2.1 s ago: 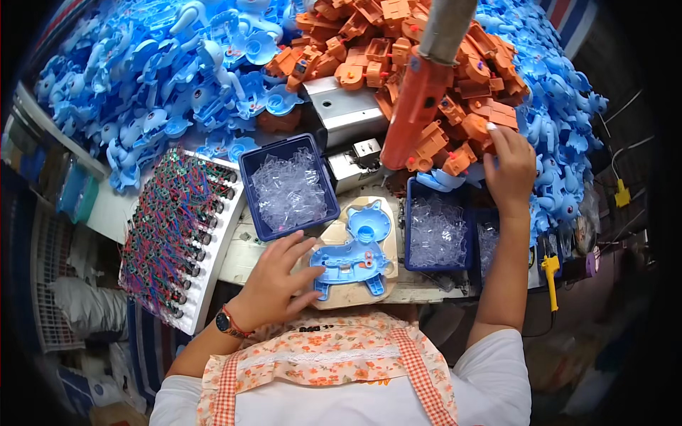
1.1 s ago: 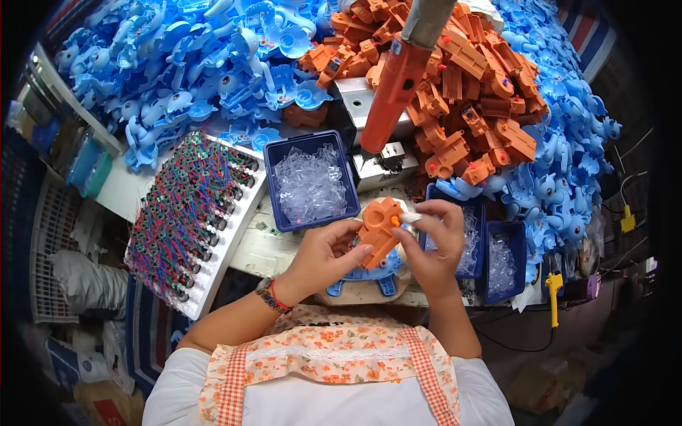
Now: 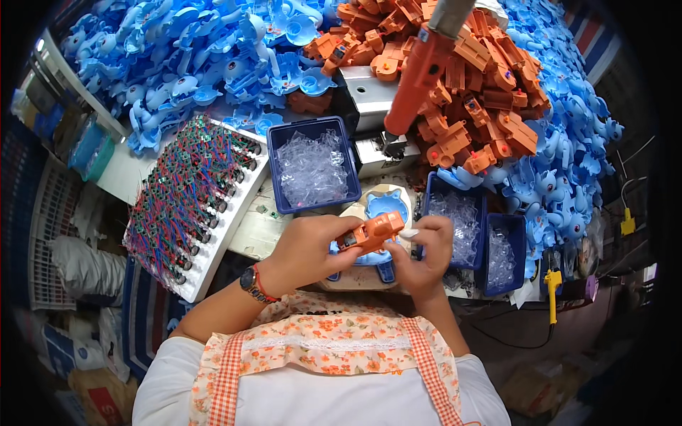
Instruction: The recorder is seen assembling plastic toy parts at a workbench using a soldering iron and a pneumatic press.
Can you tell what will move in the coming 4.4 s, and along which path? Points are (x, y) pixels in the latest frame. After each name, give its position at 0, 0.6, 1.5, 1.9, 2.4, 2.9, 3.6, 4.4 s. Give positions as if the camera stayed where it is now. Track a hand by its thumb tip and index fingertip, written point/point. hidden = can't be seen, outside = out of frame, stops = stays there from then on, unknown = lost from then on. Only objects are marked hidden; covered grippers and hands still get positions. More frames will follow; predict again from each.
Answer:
orange plastic gearbox: (370, 233) (359, 233) (370, 231) (374, 235) (383, 238) (380, 231) (348, 251) (348, 251)
yellow soldering iron: (553, 281) (553, 281) (553, 281) (553, 281) (553, 281) (553, 281) (550, 279) (519, 257)
left hand: (357, 250)/(360, 224) (357, 251)/(355, 226) (375, 244)/(366, 225) (367, 250)/(362, 230) (353, 260)/(352, 243) (358, 261)/(355, 223) (186, 195)/(185, 185) (180, 228)/(180, 223)
right hand: (390, 238)/(411, 232) (374, 246)/(384, 216) (388, 243)/(393, 240) (449, 255)/(456, 247) (542, 295)/(542, 285) (554, 280)/(556, 278) (567, 283)/(560, 277) (545, 259)/(540, 244)

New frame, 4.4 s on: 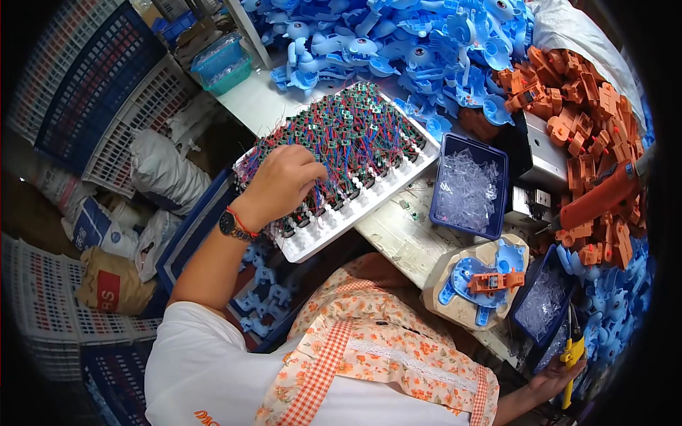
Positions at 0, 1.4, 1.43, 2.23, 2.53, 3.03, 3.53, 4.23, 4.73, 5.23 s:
yellow soldering iron: (572, 353) (538, 271) (537, 272) (533, 271) (513, 251) (521, 260) (524, 261) (512, 274) (522, 275) (522, 273)
small circuit board with red and blue wires: (319, 183) (466, 284) (465, 286) (458, 297) (456, 301) (462, 290) (462, 279) (456, 277) (448, 284) (455, 287)
left hand: (312, 183)/(317, 178) (445, 293)/(455, 287) (445, 293)/(453, 287) (443, 299)/(452, 287) (445, 311)/(461, 290) (447, 293)/(452, 278) (444, 277)/(444, 265) (439, 266)/(442, 258) (441, 268)/(453, 255) (444, 288)/(457, 266)
right hand: (580, 366)/(583, 351) (492, 283)/(508, 272) (492, 285)/(507, 274) (490, 282)/(510, 268) (474, 276)/(489, 259) (473, 287)/(502, 263) (475, 285)/(498, 263) (473, 291)/(484, 278) (477, 290)/(495, 278) (476, 291)/(494, 275)

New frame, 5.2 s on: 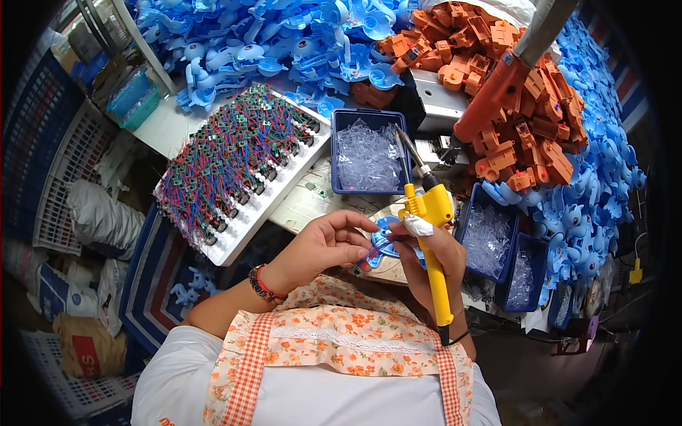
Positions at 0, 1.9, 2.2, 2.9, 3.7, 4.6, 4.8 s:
yellow soldering iron: (432, 211) (462, 226) (483, 267) (431, 301) (428, 296) (458, 305) (468, 298)
small circuit board with red and blue wires: (374, 247) (385, 258) stops
left hand: (364, 251)/(373, 228) (388, 247)/(394, 242) (384, 252)/(384, 246) stops
right hand: (397, 245)/(404, 222) (459, 243)/(480, 221) (488, 288)/(506, 261) (414, 322)/(444, 309) (412, 316)/(442, 308) (457, 324)/(484, 299) (492, 308)/(488, 282)

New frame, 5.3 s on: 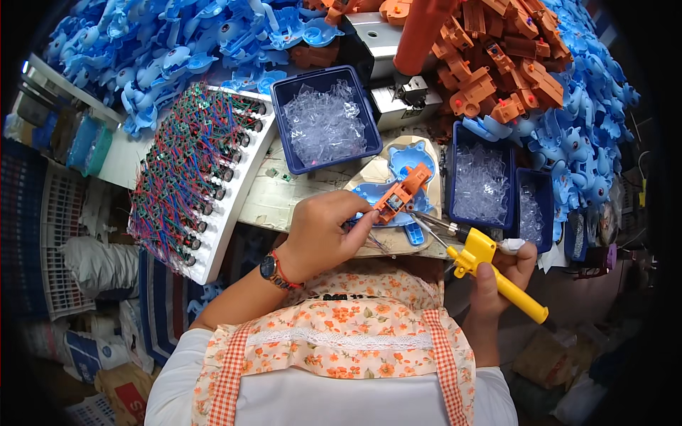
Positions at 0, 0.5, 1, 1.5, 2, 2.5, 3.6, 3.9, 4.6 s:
yellow soldering iron: (475, 253) (448, 247) (442, 246) (453, 248) (465, 254) (466, 257) (445, 270) (442, 271) (453, 276)
small circuit board with red and blue wires: (370, 233) (374, 227) (375, 227) (375, 227) (346, 210) (347, 215) (369, 224) stops
left hand: (369, 215)/(365, 212) (375, 207)/(368, 208) (377, 208)/(369, 209) (378, 208)/(370, 209) (321, 204)/(327, 191) (328, 214)/(334, 209) (362, 224)/(363, 223) (361, 223)/(363, 222) (362, 222)/(368, 222)
right hand: (482, 267)/(509, 241) (442, 269)/(475, 247) (437, 269)/(468, 246) (446, 271)/(479, 249) (455, 276)/(494, 254) (466, 280)/(500, 253) (437, 287)/(472, 269) (431, 287)/(469, 271) (448, 295)/(481, 278)

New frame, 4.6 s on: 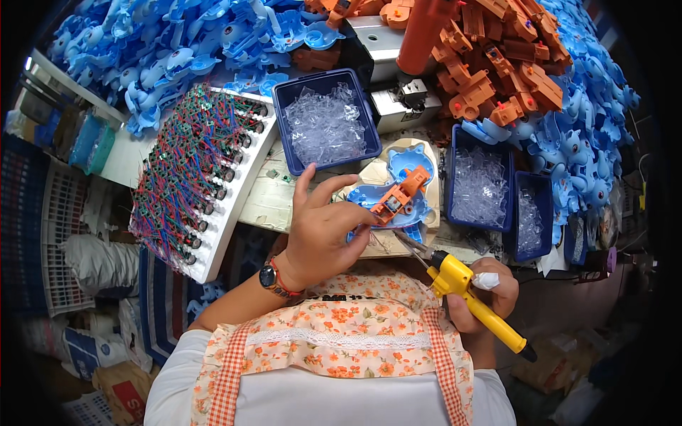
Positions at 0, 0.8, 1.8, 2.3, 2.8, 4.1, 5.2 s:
yellow soldering iron: (452, 278) (478, 260) (452, 262) stops
left hand: (362, 223)/(368, 223) (358, 236)/(368, 237) (366, 216)/(372, 212) (369, 218)/(373, 213) unknown
right hand: (447, 297)/(479, 280) (471, 281)/(507, 263) (445, 280)/(476, 265) stops

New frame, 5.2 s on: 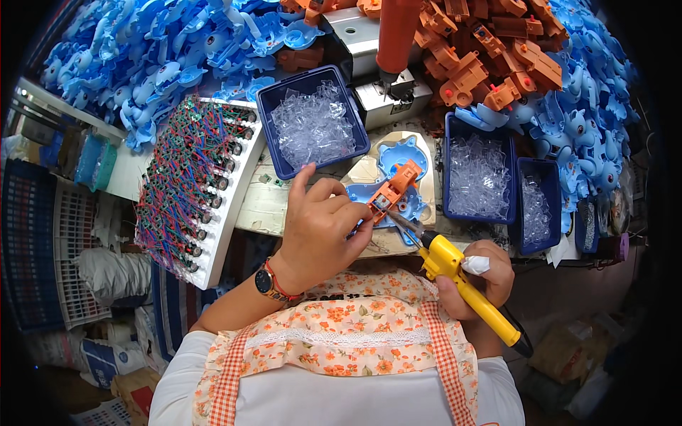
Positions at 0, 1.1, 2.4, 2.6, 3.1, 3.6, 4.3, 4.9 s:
orange plastic gearbox: (393, 190) (393, 190) (396, 185) (396, 184) (382, 199) stops
yellow soldering iron: (443, 260) (447, 258) (489, 244) (489, 246) (464, 258) (449, 266) (441, 267) (442, 268)
small circuit board with red and blue wires: (368, 223) (368, 222) hidden hidden (332, 208) hidden hidden hidden
left hand: (364, 220)/(363, 218) (364, 220)/(365, 218) (390, 229)/(393, 218) (384, 220)/(384, 211) (359, 214)/(361, 202) (369, 223)/(371, 215) (374, 223)/(377, 217) unknown
right hand: (438, 277)/(472, 260) (442, 278)/(475, 261) (484, 266)/(518, 250) (484, 266)/(518, 251) (457, 279)/(492, 259) (440, 284)/(474, 267) (437, 288)/(464, 270) (431, 288)/(466, 267)

